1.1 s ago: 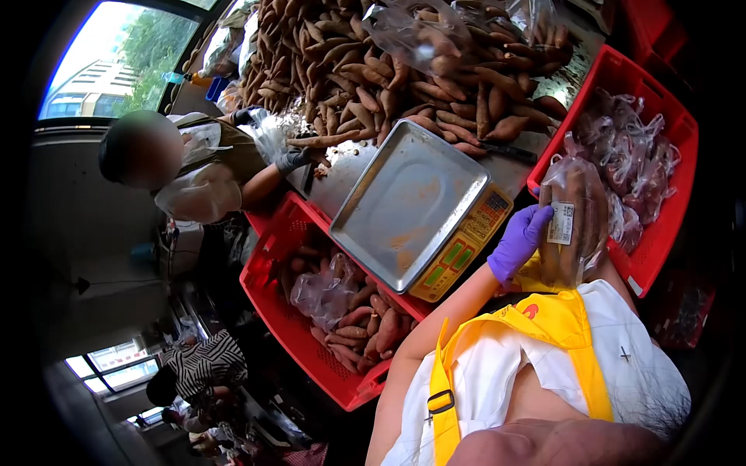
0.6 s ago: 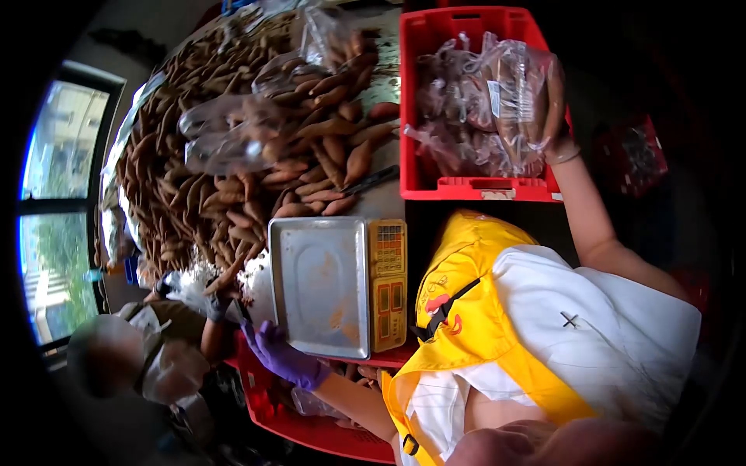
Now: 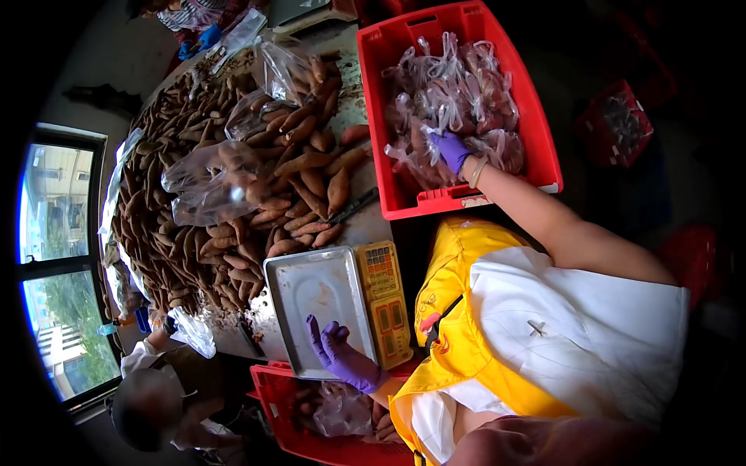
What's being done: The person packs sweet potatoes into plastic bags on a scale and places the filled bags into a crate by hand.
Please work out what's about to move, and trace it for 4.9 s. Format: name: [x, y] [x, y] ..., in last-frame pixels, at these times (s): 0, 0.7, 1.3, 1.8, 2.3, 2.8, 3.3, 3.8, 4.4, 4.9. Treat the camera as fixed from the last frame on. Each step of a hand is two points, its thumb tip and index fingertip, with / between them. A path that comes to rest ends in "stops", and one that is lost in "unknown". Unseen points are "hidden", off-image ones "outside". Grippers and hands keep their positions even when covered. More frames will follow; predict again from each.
open clear bag of sweet potatoes: [221, 184] [218, 192] [220, 299] [317, 346] [317, 346] [332, 353] [314, 360] [327, 344] [323, 328] [323, 328]
slender sweet potato: hidden hidden hidden hidden hidden [348, 320] [345, 310] [342, 302] [274, 221] [300, 198]
left hand: [324, 336]/[312, 321] [352, 328]/[340, 319] [298, 362]/[277, 366] [331, 399]/[315, 402] [321, 373]/[287, 412] [343, 399]/[348, 398] [303, 418]/[295, 387] [328, 414]/[317, 388] [338, 407]/[323, 407] [352, 359]/[309, 383]
right hand: [427, 137]/[422, 135] [205, 200]/[175, 144] [168, 291]/[183, 301] [308, 303]/[285, 289] [305, 326]/[268, 288] [326, 312]/[337, 319] [323, 344]/[315, 343] [352, 324]/[352, 319] [264, 211]/[260, 224] [260, 203]/[257, 204]

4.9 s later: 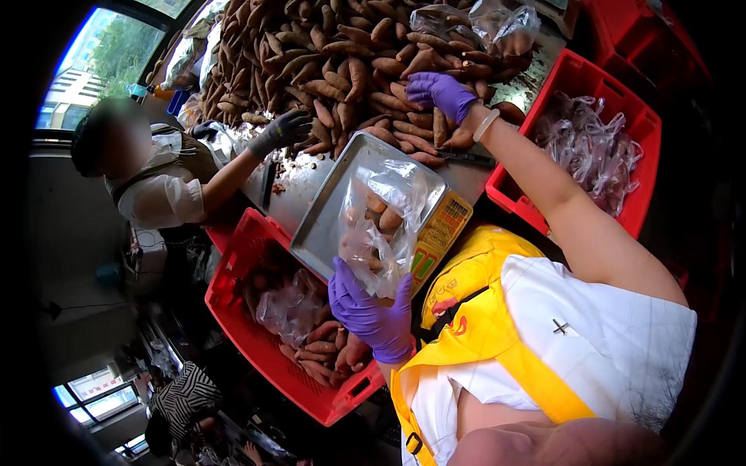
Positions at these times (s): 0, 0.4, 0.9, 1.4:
left hand: [397, 274]/[342, 265] [358, 293]/[354, 284] [346, 292]/[347, 287] [348, 296]/[350, 289]
right hand: [414, 86]/[407, 84] [380, 119]/[376, 105] [380, 116]/[375, 101] [380, 67]/[381, 60]

